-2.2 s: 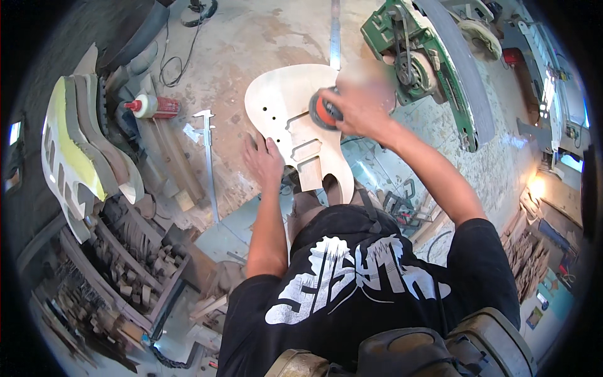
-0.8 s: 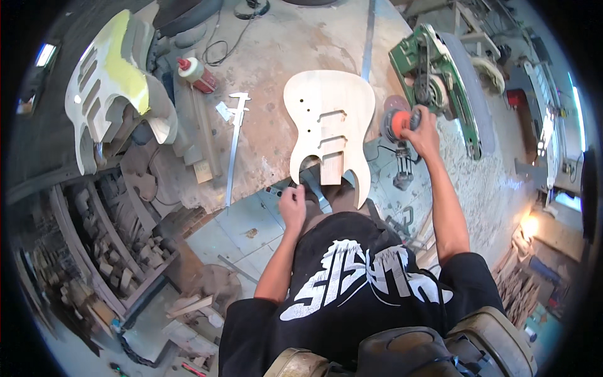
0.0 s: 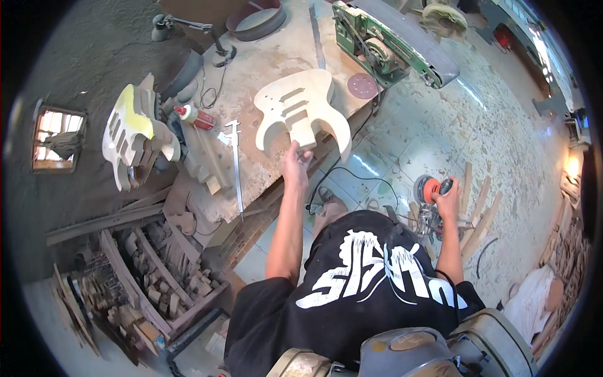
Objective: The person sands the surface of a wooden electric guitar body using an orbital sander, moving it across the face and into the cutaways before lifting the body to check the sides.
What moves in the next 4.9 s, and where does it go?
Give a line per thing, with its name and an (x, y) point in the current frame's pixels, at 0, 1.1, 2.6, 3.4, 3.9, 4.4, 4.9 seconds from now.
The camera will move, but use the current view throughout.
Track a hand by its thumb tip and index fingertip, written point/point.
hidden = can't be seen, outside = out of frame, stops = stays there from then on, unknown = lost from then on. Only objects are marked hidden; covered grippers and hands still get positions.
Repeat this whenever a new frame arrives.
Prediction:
unfinished pale wooden guitar body: (297, 106) (285, 90) (313, 118) hidden hidden hidden hidden
orange and black orbital sander: (432, 189) (441, 200) (390, 161) (380, 153) (378, 155) (375, 161) (379, 157)
left hand: (293, 141)/(298, 140) (269, 100)/(275, 102) (299, 138)/(294, 142) unknown
right hand: (435, 194)/(451, 176) (445, 205)/(460, 188) (395, 171)/(405, 146) (387, 164)/(389, 140) (383, 169)/(385, 143) stops

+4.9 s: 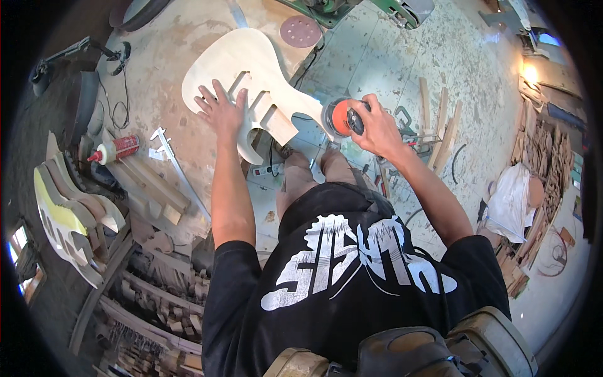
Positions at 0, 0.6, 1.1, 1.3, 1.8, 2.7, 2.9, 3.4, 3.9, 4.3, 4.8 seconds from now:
orange and black orbital sander: (345, 118) (344, 111) (335, 111) (334, 101) (335, 108) (345, 129) (344, 127) (342, 122) (329, 96) (324, 97) (314, 90)
right hand: (355, 131)/(350, 104) (354, 124)/(350, 97) (347, 119)/(339, 90) (343, 114)/(336, 84) (345, 118)/(338, 90) (357, 139)/(351, 113) (357, 138)/(351, 113) (354, 135)/(347, 109) (339, 106)/(329, 78) (335, 104)/(323, 76) (325, 99)/(309, 72)

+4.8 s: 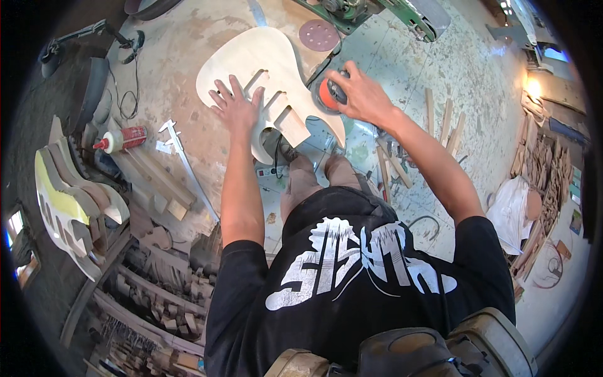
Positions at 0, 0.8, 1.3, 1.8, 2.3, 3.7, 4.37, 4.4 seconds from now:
unfinished pale wooden guitar body: hidden (264, 91) (265, 89) hidden hidden (251, 83) (206, 54) (203, 55)
orange and black orbital sander: (331, 93) (337, 95) (350, 104) (352, 125) (354, 130) (423, 166) (416, 153) (416, 152)
right hand: (340, 103)/(327, 75) (348, 105)/(334, 77) (359, 120)/(347, 93) (363, 137)/(354, 111) (366, 144)/(359, 119) (423, 172)/(438, 156) (418, 157)/(432, 140) (418, 157)/(432, 140)

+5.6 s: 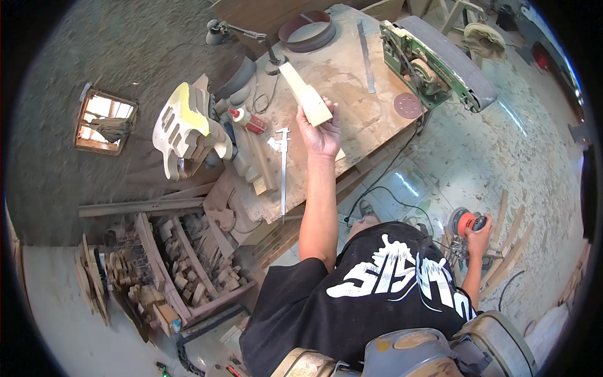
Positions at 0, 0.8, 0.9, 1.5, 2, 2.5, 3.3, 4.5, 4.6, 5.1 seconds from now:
unfinished pale wooden guitar body: (305, 94) (357, 122) (355, 128) (355, 138) (356, 138) (358, 135) (359, 136) (356, 142) (358, 141) (363, 141)
orange and black orbital sander: (466, 223) (472, 233) (469, 231) (428, 188) (411, 175) (398, 156) (386, 128) (343, 99) (334, 104) (330, 144)
left hand: (296, 106)/(312, 97) (405, 158)/(404, 159) (402, 170)/(399, 170) (371, 188)/(371, 186) (342, 164)/(330, 154) (347, 166)/(334, 152) (350, 168)/(335, 154) (344, 198)/(331, 196) (345, 196)/(336, 195) (338, 196)/(342, 190)
right hand: (469, 230)/(486, 213) (472, 241)/(491, 226) (469, 239)/(488, 223) (432, 199)/(438, 174) (416, 184)/(417, 160) (402, 162)/(403, 139) (392, 132)/(390, 109) (345, 94)/(334, 79) (337, 101)/(323, 87) (337, 144)/(316, 138)

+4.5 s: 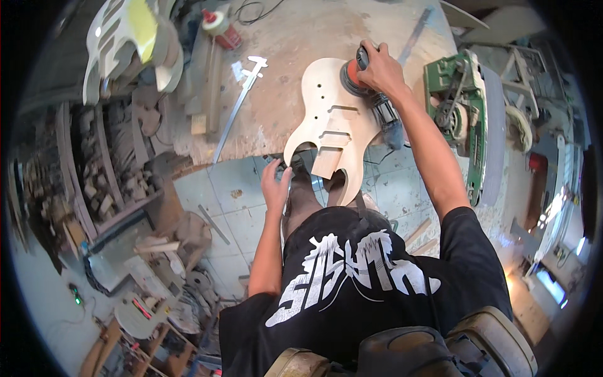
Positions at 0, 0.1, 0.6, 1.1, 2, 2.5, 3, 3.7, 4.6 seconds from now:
unfinished pale wooden guitar body: (336, 121) (339, 120) (344, 123) (352, 114) (334, 124) (345, 118) (346, 117) (342, 115) (334, 114)
orange and black orbital sander: (357, 73) (344, 72) (310, 118) (285, 147) (351, 94) (420, 203) (412, 242) (416, 231) (407, 251)
left hand: (290, 170)/(277, 158) (292, 168)/(282, 160) (284, 162)/(290, 155) (277, 163)/(293, 159) (303, 156)/(292, 138) (323, 127)/(318, 101) (318, 98)/(311, 71) (319, 103)/(305, 75) (335, 128)/(328, 110)
right hand: (364, 70)/(364, 45) (349, 72)/(345, 45) (318, 122)/(299, 100) (297, 153)/(273, 139) (361, 104)/(363, 65) (419, 212)/(449, 197) (410, 248)/(437, 243) (414, 241)/(441, 234) (406, 258)/(428, 255)

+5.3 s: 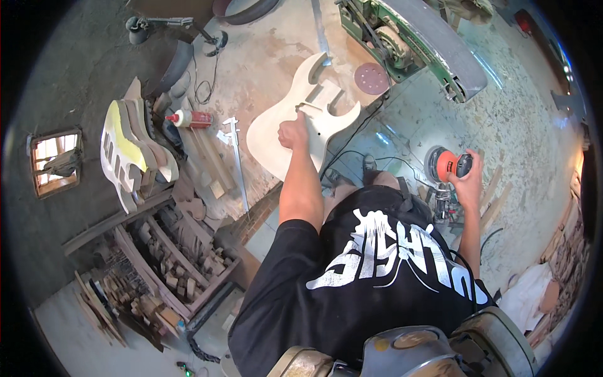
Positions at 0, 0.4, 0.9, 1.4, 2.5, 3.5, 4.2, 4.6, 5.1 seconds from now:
orange and black orbital sander: (447, 165) (441, 162) (396, 166) (332, 170) (338, 145) (341, 139) (343, 130) (358, 125) (354, 118)
left hand: (301, 114)/(292, 128) (319, 178)/(315, 157) (312, 130)/(303, 111) (286, 118)/(269, 106) stops
right hand: (452, 175)/(467, 150) (446, 172)/(461, 145) (401, 176)/(412, 148) (341, 186)/(334, 158) (345, 159)/(339, 132) (347, 152)/(344, 126) (351, 143)/(350, 115) (361, 136)/(363, 109) (359, 129)/(359, 102)

